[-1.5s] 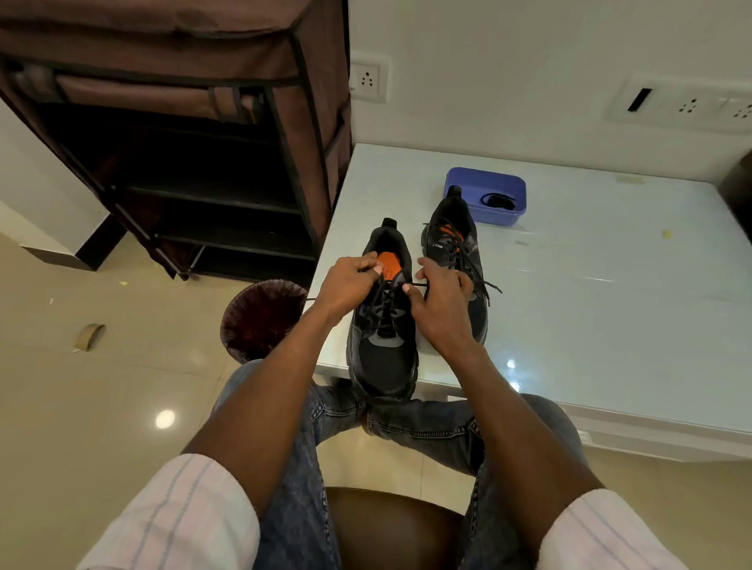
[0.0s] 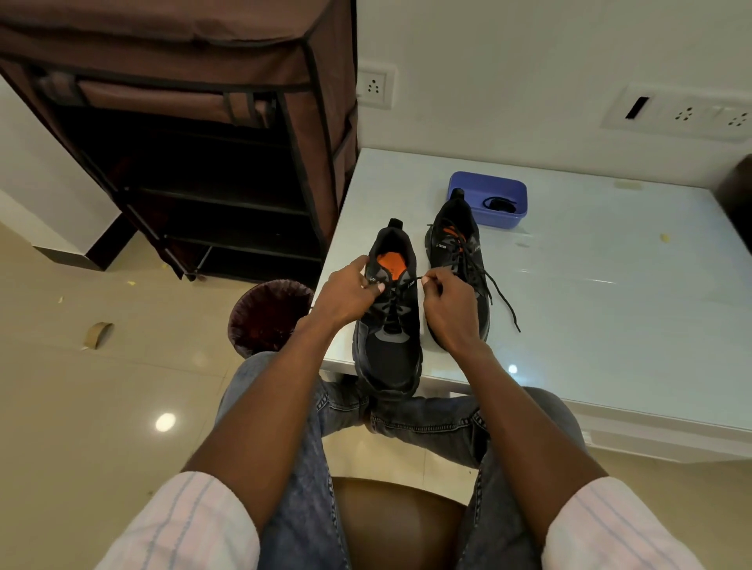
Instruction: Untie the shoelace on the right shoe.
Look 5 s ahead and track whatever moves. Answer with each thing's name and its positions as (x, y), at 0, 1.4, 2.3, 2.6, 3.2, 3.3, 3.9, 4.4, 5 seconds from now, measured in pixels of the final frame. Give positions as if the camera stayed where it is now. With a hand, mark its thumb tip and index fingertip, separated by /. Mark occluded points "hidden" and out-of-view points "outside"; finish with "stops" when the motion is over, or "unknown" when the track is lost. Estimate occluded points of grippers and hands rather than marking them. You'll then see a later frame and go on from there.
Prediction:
left hand: (377, 284)/(373, 264) (393, 296)/(400, 288) (385, 289)/(386, 291) (395, 300)/(399, 309) (361, 270)/(369, 269) (348, 273)/(355, 266) (295, 282)/(268, 283) (381, 281)/(382, 277) (373, 277)/(369, 291)
right hand: (432, 280)/(425, 283) (402, 320)/(398, 329) (413, 313)/(418, 268) (412, 317)/(422, 264) (445, 286)/(438, 282) (464, 280)/(460, 283) (528, 306)/(545, 301) (419, 293)/(413, 286) (431, 285)/(431, 302)

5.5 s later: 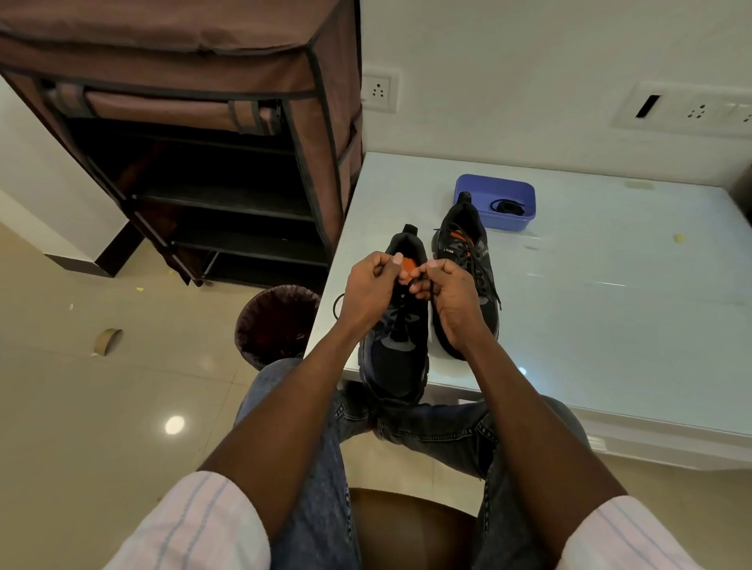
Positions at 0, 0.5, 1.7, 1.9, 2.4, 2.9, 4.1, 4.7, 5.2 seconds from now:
left hand: (397, 256)/(401, 272) (406, 263)/(413, 256) (403, 269)/(408, 268) (405, 272)/(408, 267) (409, 276)/(411, 269) (404, 262)/(407, 266) (407, 263)/(413, 280) (380, 251)/(387, 274) (387, 251)/(385, 279)
right hand: (429, 264)/(417, 273) (424, 275)/(419, 255) (420, 275)/(417, 273) (419, 276)/(411, 271) (416, 276)/(416, 258) (414, 281)/(427, 272) (412, 283)/(414, 292) (429, 313)/(428, 321) (434, 336)/(434, 347)

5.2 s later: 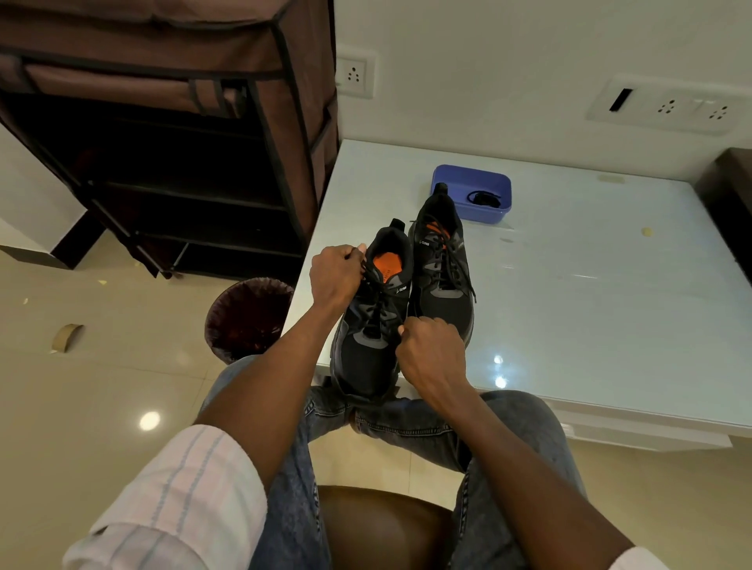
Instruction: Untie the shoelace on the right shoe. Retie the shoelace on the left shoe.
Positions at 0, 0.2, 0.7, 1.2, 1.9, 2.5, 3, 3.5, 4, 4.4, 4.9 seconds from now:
black sneaker with orange tongue: (372, 315) (372, 317) (374, 314) (324, 281) stops
black sneaker with orange tongue: (442, 268) (442, 268) (442, 268) (442, 268) (442, 268) (438, 275) (412, 327) (412, 330) (415, 326) (414, 333) (413, 335)
left hand: (362, 243)/(360, 272) (365, 245)/(359, 268) (371, 358)/(352, 314) (318, 323)/(320, 301) (425, 278)/(421, 248) (453, 283)/(420, 264) (431, 359)/(403, 339) (416, 373)/(389, 338) (416, 373)/(385, 352) (408, 363)/(402, 358) (368, 301)/(369, 304)
right hand: (408, 330)/(409, 342) (401, 322)/(407, 338) (374, 326)/(391, 315) (326, 291)/(341, 288) (488, 253)/(481, 247) (466, 256)/(452, 264) (439, 328)/(429, 331) (441, 352)/(440, 363) (419, 511)/(416, 511) (438, 357)/(431, 355) (416, 321)/(413, 296)

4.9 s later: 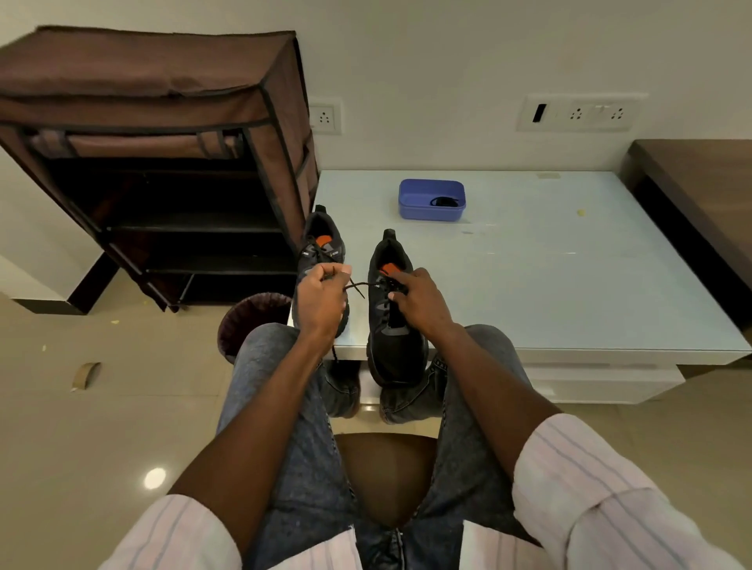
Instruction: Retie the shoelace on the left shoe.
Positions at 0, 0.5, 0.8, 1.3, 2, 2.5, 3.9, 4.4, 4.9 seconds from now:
left hand: (352, 273)/(353, 276) (370, 293)/(373, 271) (392, 292)/(395, 271) (359, 252)/(366, 255) (319, 272)/(278, 275) (393, 269)/(381, 282) (390, 271)/(390, 271) (388, 276)/(391, 265) (300, 264)/(268, 264)
right hand: (393, 293)/(390, 275) (405, 268)/(407, 255) (436, 225)/(440, 214) (486, 280)/(485, 285) (418, 271)/(428, 290) (409, 275)/(420, 288) (413, 277)/(421, 292) (410, 276)/(420, 289) (414, 273)/(415, 286)

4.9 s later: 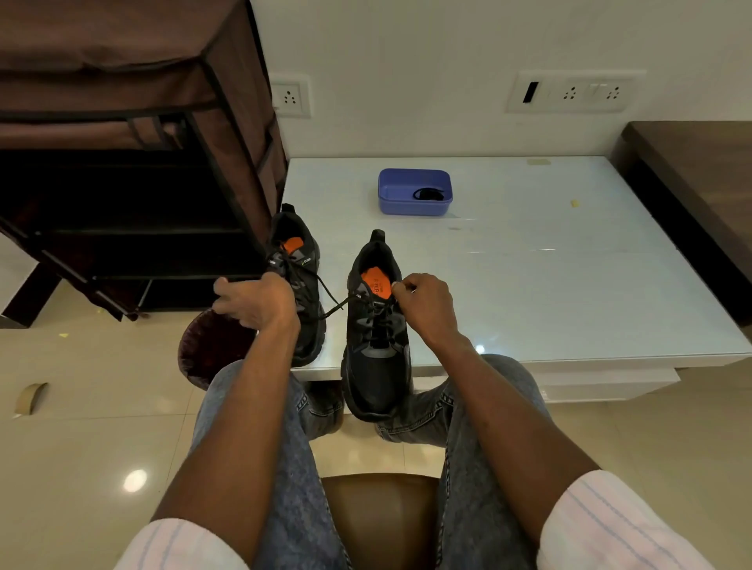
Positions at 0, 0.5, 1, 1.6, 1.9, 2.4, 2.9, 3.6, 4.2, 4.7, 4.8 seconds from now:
left hand: (264, 279)/(226, 280) (363, 279)/(356, 291) (355, 284)/(356, 288) (352, 283)/(358, 287) (354, 283)/(360, 291) (355, 280)/(361, 284) (351, 290)/(356, 280) (368, 290)/(374, 287) (368, 285)/(370, 280) stops
right hand: (399, 285)/(401, 300) (377, 300)/(366, 294) (414, 297)/(416, 286) (468, 286)/(471, 281) (388, 293)/(378, 282) (440, 277)/(457, 266) (399, 283)/(401, 269) (377, 297)/(374, 297) (378, 302)/(372, 288) (428, 288)/(428, 268) (389, 294)/(380, 275)

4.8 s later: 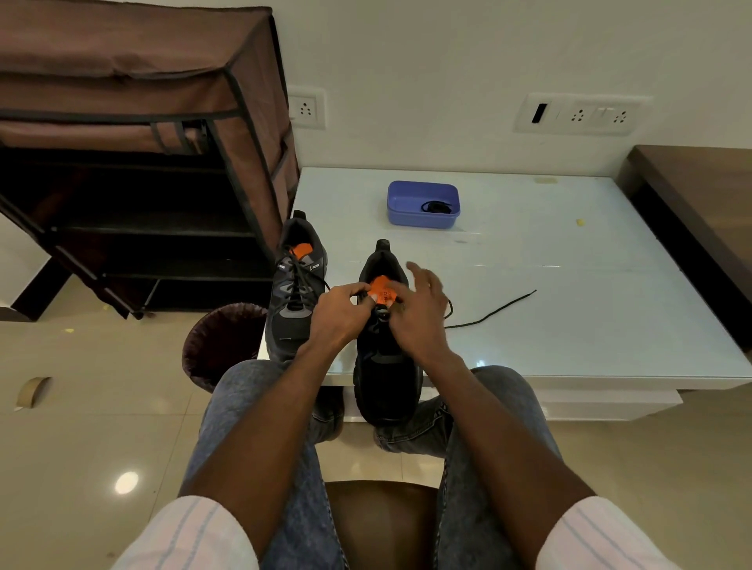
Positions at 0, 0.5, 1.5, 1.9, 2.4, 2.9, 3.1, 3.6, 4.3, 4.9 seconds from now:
left hand: (376, 294)/(375, 287) (371, 295)/(370, 286) (380, 300)/(377, 297) (372, 300)/(374, 292) (388, 303)/(390, 303) (352, 299)/(344, 302) (383, 303)/(381, 288) (312, 274)/(310, 276) (300, 280)/(301, 274) (337, 281)/(328, 301)
right hand: (396, 303)/(387, 283) (448, 303)/(448, 296) (438, 319)/(438, 317) (400, 293)/(419, 280) (411, 296)/(400, 294) (409, 296)/(398, 299) (404, 297)/(394, 298) (401, 297)/(396, 294) (402, 297)/(396, 295) (405, 302)/(398, 299)

